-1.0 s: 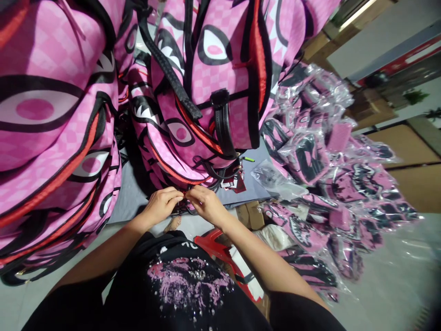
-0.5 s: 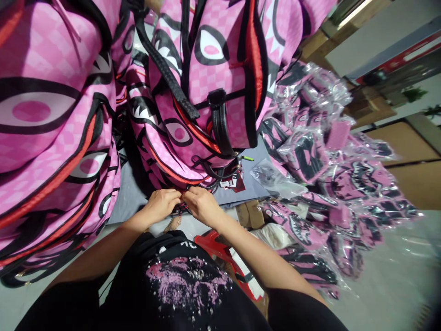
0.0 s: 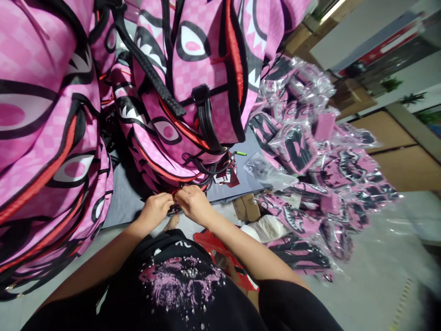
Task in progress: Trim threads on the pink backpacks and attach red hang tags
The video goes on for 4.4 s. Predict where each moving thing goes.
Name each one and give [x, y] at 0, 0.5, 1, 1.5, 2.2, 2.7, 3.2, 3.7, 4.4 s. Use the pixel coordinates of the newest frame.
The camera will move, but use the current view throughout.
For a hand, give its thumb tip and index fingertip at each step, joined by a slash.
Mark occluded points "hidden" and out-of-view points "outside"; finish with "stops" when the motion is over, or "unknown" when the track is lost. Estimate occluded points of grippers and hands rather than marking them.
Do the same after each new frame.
dark red hang tag with white label: [174, 207] [180, 204] [184, 201] [182, 203] [181, 205] [180, 205] stops
left hand: [170, 200]/[173, 203] [170, 201]/[174, 201] [180, 194]/[182, 196] [179, 195]/[182, 197] [176, 198]/[177, 204] [175, 199]/[178, 204] [178, 202]/[182, 202] [180, 202]/[182, 201] [184, 200]/[187, 203]
right hand: [179, 198]/[178, 202] [182, 194]/[179, 198] [187, 191]/[185, 195] [187, 195]/[185, 199] [186, 198]/[186, 203] [186, 199]/[187, 203] [185, 200]/[185, 199] [188, 198]/[188, 199] [191, 198]/[193, 199]

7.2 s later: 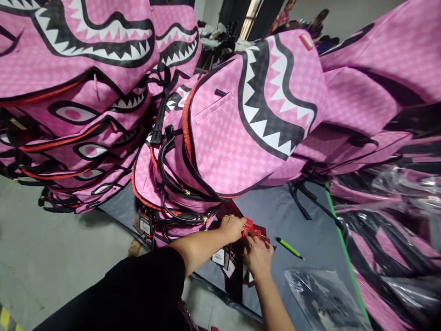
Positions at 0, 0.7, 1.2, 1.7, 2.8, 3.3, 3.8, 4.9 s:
dark red hang tag with white label: [248, 235] [201, 259] [140, 184] [136, 184] [111, 177] [111, 182] [111, 185] [115, 189]
left hand: [247, 230]/[243, 222] [207, 253]/[213, 250] [118, 170]/[125, 171] [136, 170]/[140, 176] [122, 170]/[125, 172] [130, 175]/[133, 178] [133, 176]/[132, 179] [132, 178]/[130, 181]
right hand: [250, 245]/[246, 242] [205, 253]/[203, 252] [142, 184]/[148, 175] [140, 181]/[148, 179] [126, 166]/[129, 169] [127, 170]/[128, 176] [130, 174]/[128, 178] [131, 180]/[131, 181]

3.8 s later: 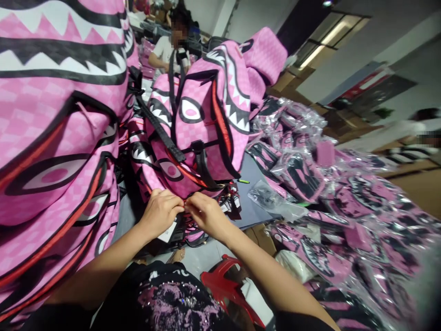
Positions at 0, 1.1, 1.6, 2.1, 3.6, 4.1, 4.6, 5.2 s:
dark red hang tag with white label: [169, 230] [170, 228] [170, 227] [174, 227] [181, 231] [176, 226] [179, 227] [183, 229]
dark red hang tag with white label: hidden hidden hidden hidden hidden hidden [256, 182] [245, 181]
left hand: [180, 206]/[179, 209] [184, 208]/[183, 212] [190, 212]/[191, 212] [195, 214]/[194, 212] [205, 216]/[207, 212] unknown
right hand: [185, 206]/[185, 211] [187, 210]/[189, 211] [194, 209]/[194, 208] [201, 210]/[202, 211] [213, 212]/[216, 212] [221, 208]/[221, 206] [251, 187]/[242, 184] [248, 187]/[244, 188]

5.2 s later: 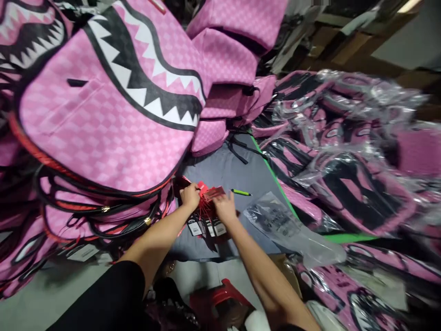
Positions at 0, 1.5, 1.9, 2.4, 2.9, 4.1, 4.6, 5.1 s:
dark red hang tag with white label: [214, 194] hidden outside outside outside hidden hidden hidden
left hand: [198, 191]/[196, 189] outside outside/[1, 150] outside outside outside outside outside
right hand: [217, 202]/[213, 203] outside outside outside outside outside outside outside

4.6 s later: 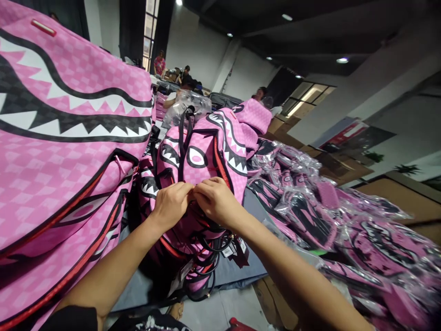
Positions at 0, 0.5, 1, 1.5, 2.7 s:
left hand: [186, 193]/[190, 195] [187, 195]/[193, 194] [190, 197]/[194, 197] [195, 200]/[197, 198] [215, 203]/[213, 195]
right hand: [195, 193]/[196, 200] [194, 192]/[196, 198] [198, 191]/[199, 192] [202, 195]/[207, 196] [228, 186]/[238, 195]

